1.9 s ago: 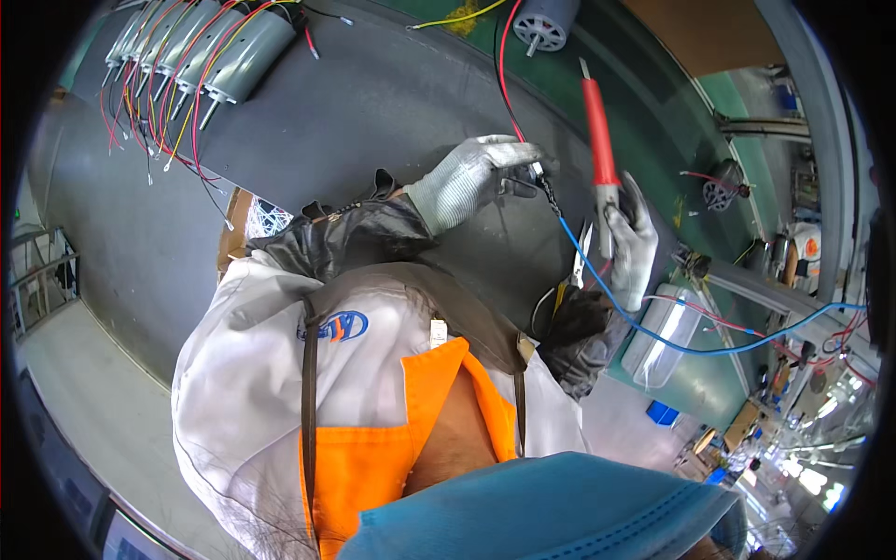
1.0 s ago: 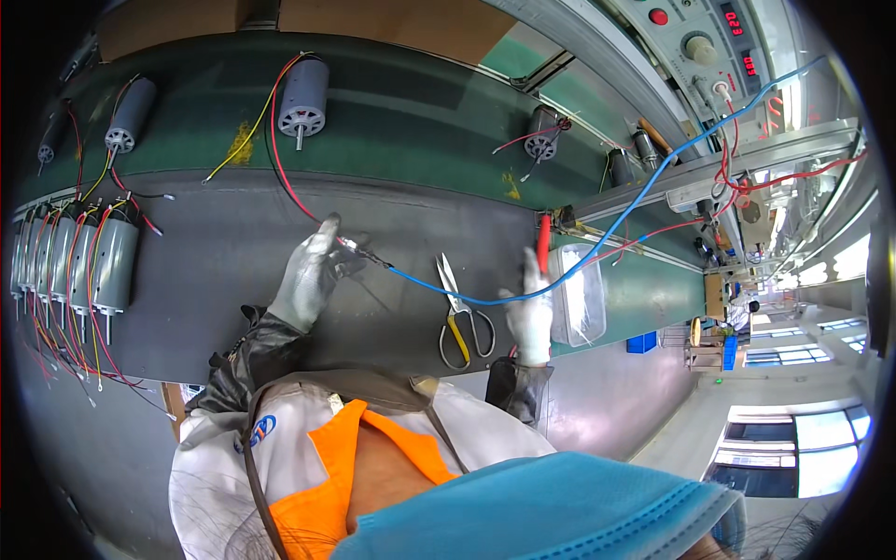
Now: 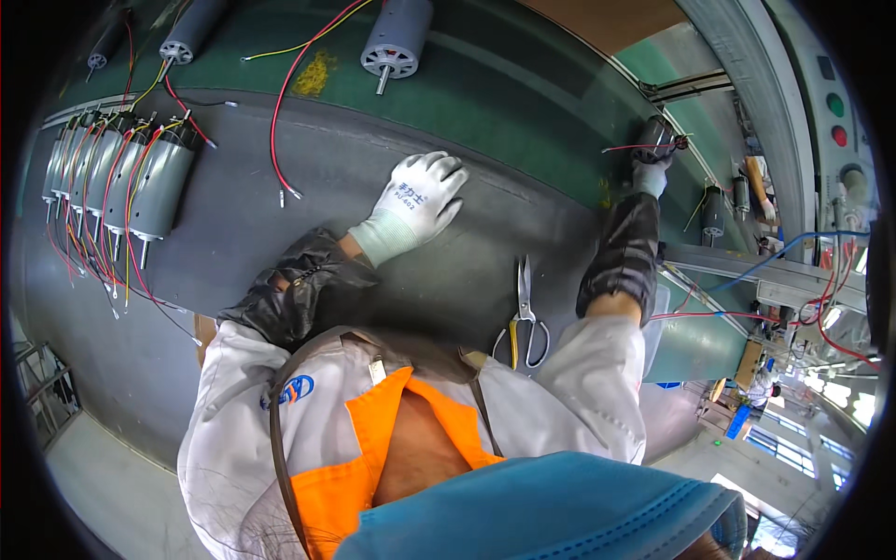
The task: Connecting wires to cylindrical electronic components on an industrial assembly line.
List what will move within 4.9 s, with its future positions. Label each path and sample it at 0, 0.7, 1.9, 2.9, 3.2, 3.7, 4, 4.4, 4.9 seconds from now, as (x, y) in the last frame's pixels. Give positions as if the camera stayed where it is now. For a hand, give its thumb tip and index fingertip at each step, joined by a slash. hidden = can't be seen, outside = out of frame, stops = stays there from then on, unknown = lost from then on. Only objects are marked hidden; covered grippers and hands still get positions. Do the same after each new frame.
gray cylindrical motor with wires: (655, 140) (394, 256) (361, 277) (382, 292) (378, 295) (354, 320) (358, 307) (372, 302) (377, 309)
white zip tie: hidden hidden hidden (620, 349) (483, 307) (389, 260) (382, 250) (417, 233) (437, 231)
left hand: (457, 205)/(466, 170) (420, 210)/(413, 160) (356, 213)/(324, 231) (361, 263)/(348, 231) (376, 266)/(352, 225) (363, 245)/(356, 265) (373, 239)/(362, 237) (403, 232)/(401, 215) (418, 241)/(417, 218)
right hand: (634, 157)/(669, 157) (418, 311)/(428, 266) (582, 339)/(578, 322) (650, 347)/(648, 334) (537, 281)/(525, 260) (396, 286)/(389, 267) (399, 283)/(391, 264) (442, 242)/(437, 213) (445, 234)/(447, 201)

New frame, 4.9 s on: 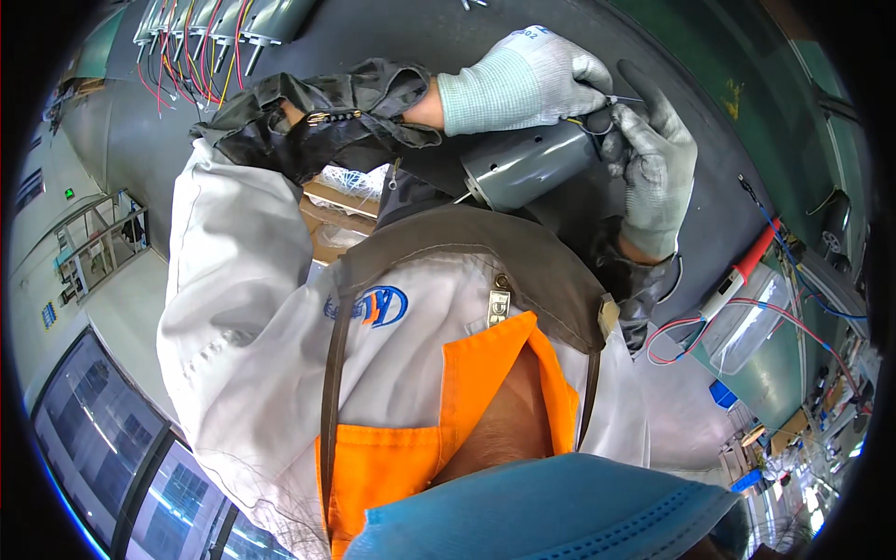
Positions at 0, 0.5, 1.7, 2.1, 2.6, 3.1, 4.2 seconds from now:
scissors with yellow handle: (668, 247) (668, 247) (668, 247) (668, 247) (668, 247) (668, 247) (633, 206)
gray cylindrical motor with wires: (529, 162) (529, 162) (530, 166) (543, 168) (523, 159) (532, 173) (545, 179)
white zip tie: (616, 101) (617, 103) (616, 127) (627, 108) (604, 134) (624, 122) (628, 113)
left hand: (593, 103)/(593, 82) (586, 101)/(585, 83) (607, 102)/(597, 75) (596, 104)/(581, 92) (564, 135)/(560, 114) (568, 151)/(548, 123) (643, 71)/(647, 84)
right hand: (628, 104)/(631, 74) (645, 115)/(653, 81) (639, 143)/(634, 135) (661, 104)/(660, 106) (637, 108)/(617, 105) (673, 92)/(658, 76) (611, 232)/(651, 189)

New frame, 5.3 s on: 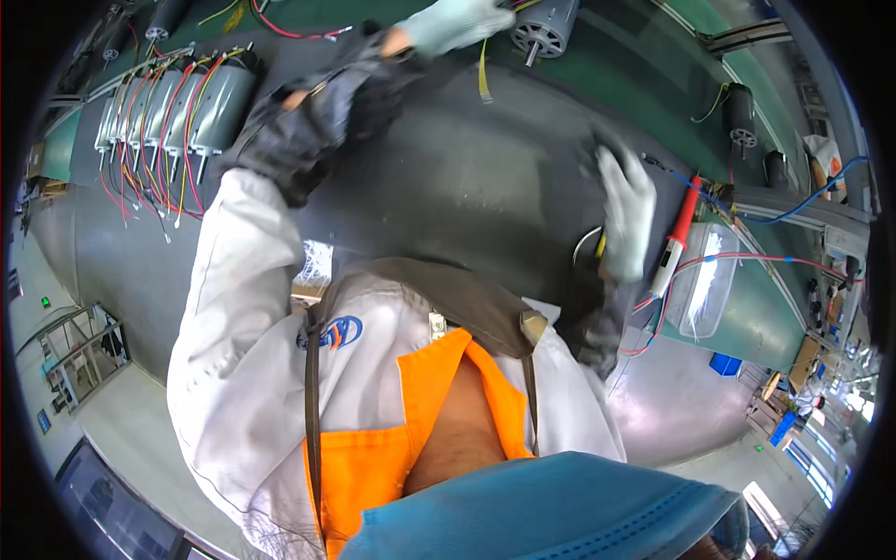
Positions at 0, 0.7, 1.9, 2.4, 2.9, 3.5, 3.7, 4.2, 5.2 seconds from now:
red and white test probe: (679, 235) (679, 235) (679, 235) (682, 218) (529, 78) (685, 191) (671, 203) stops
blue test cable with clip: (763, 220) (692, 295) (659, 204) (656, 191) (655, 164) (738, 150) (713, 159) hidden hidden
scissors with yellow handle: (596, 245) (623, 231) stops
gray cylindrical motor with wires: (546, 20) outside stops
left hand: (508, 20)/(488, 21) (541, 50)/(555, 62) (514, 53)/(530, 64) (462, 36)/(485, 41) (446, 37)/(473, 33) (462, 19)/(483, 41) (472, 38)/(471, 57) (435, 51)/(440, 19) (461, 99)/(472, 82)
right hand: (604, 154)/(602, 132) (580, 142)/(579, 108) (548, 80)/(582, 51) (660, 247)/(685, 240) (565, 120)/(567, 99) (630, 205)/(672, 168) (506, 159)/(498, 116) (695, 155)/(680, 97) unknown

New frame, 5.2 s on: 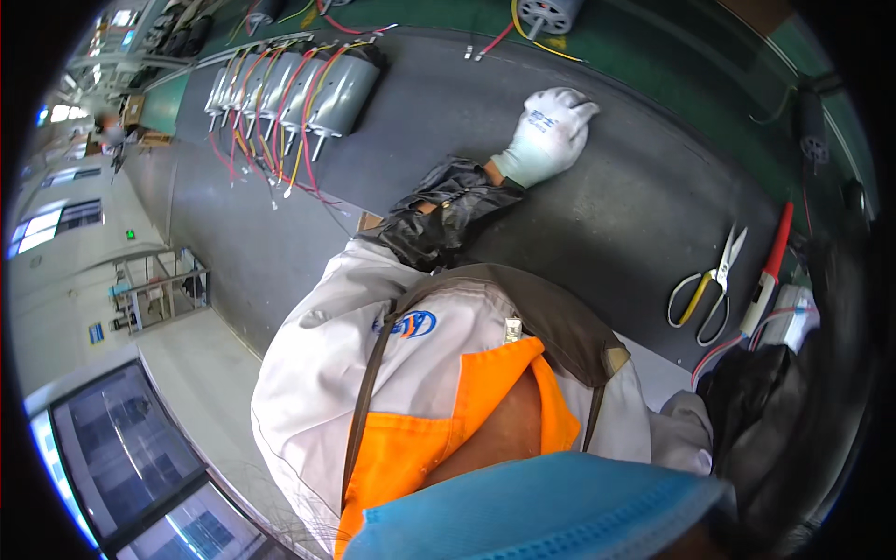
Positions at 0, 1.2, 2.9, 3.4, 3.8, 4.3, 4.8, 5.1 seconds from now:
gray cylindrical motor with wires: (812, 129) (812, 129) (687, 61) (578, 170) (599, 183) (582, 191) (605, 185) (567, 176)
left hand: (584, 126)/(595, 111) (588, 128)/(598, 113) (589, 122)/(594, 103) (581, 153)/(584, 112) (637, 136)/(630, 92) (629, 137)/(627, 101) (556, 118)/(539, 112) (556, 128)/(563, 115)

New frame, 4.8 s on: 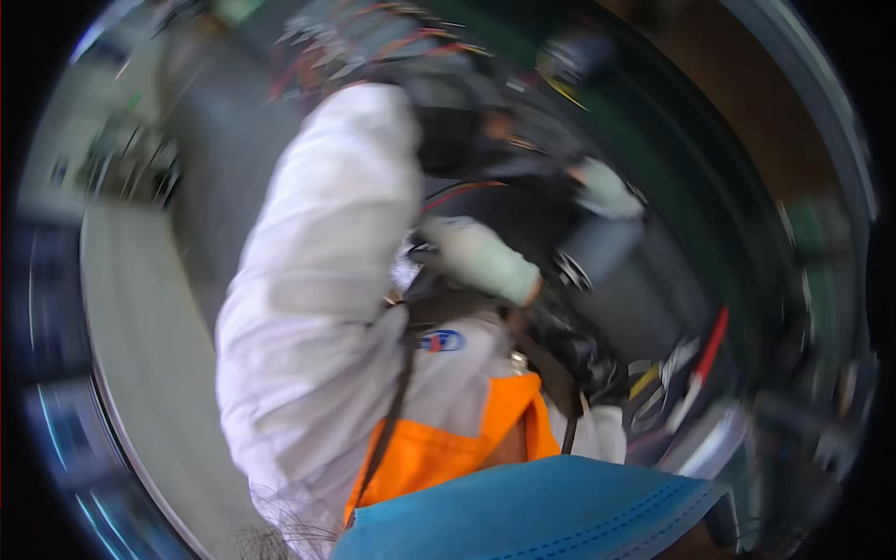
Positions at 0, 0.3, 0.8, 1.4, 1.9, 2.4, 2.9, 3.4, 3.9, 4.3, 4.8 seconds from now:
gray cylindrical motor with wires: (599, 249) (568, 229) (570, 281) (571, 277) (567, 269) (567, 282) (569, 285) (567, 293) (569, 301) (577, 303) (576, 306)
white zip tie: hidden hidden hidden hidden (589, 248) (629, 258) (614, 243) (637, 265) (637, 281) (635, 292) (645, 293)
left hand: (576, 184)/(562, 174) (576, 191)/(584, 184) (609, 271)/(586, 254) (586, 270)/(557, 245) (607, 229)/(573, 243) (624, 250)/(615, 246) (604, 246)/(608, 249) (624, 265)/(619, 256) (627, 278)/(627, 269) (617, 274)/(631, 258) (615, 301)/(619, 294)
right hand: (415, 256)/(418, 234) (657, 348)/(653, 325) (728, 419)/(736, 418) (670, 357)/(675, 340) (586, 281)/(596, 258) (645, 269)/(645, 251) (593, 308)/(605, 294) (646, 283)/(660, 267) (638, 283)/(643, 263) (655, 294)/(650, 291) (691, 324)/(683, 287)

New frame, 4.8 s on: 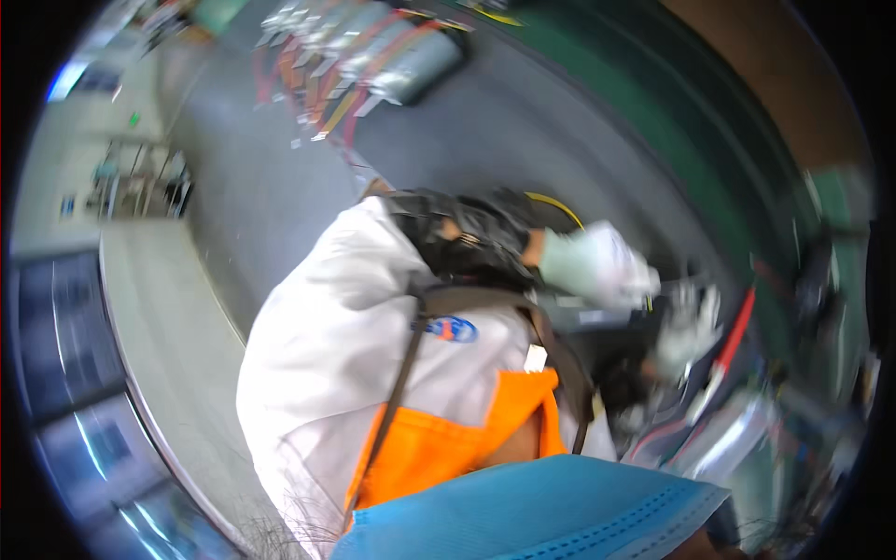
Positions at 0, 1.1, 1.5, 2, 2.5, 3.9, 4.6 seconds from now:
blue test cable with clip: hidden hidden hidden hidden hidden (700, 472) (708, 424)
scissors with yellow handle: hidden (675, 349) (656, 365) (653, 342) (679, 367) stops
gray cylindrical motor with wires: (588, 308) (575, 295) (575, 295) (575, 295) (618, 267) (719, 136) (719, 136)
white zip tie: (669, 284) (682, 291) (666, 252) (653, 230) (548, 169) hidden hidden
left hand: (633, 302)/(637, 293) (661, 294)/(657, 286) (677, 227)/(670, 257) (654, 216)/(669, 211) (605, 262)/(628, 229) (689, 201)/(691, 213) (663, 204)/(676, 214)
right hand: (718, 324)/(711, 280) (636, 371)/(671, 359) (623, 396)/(656, 375) (629, 359)/(666, 330) (638, 276)/(623, 276) (674, 277)/(706, 247) (660, 287)/(716, 257)

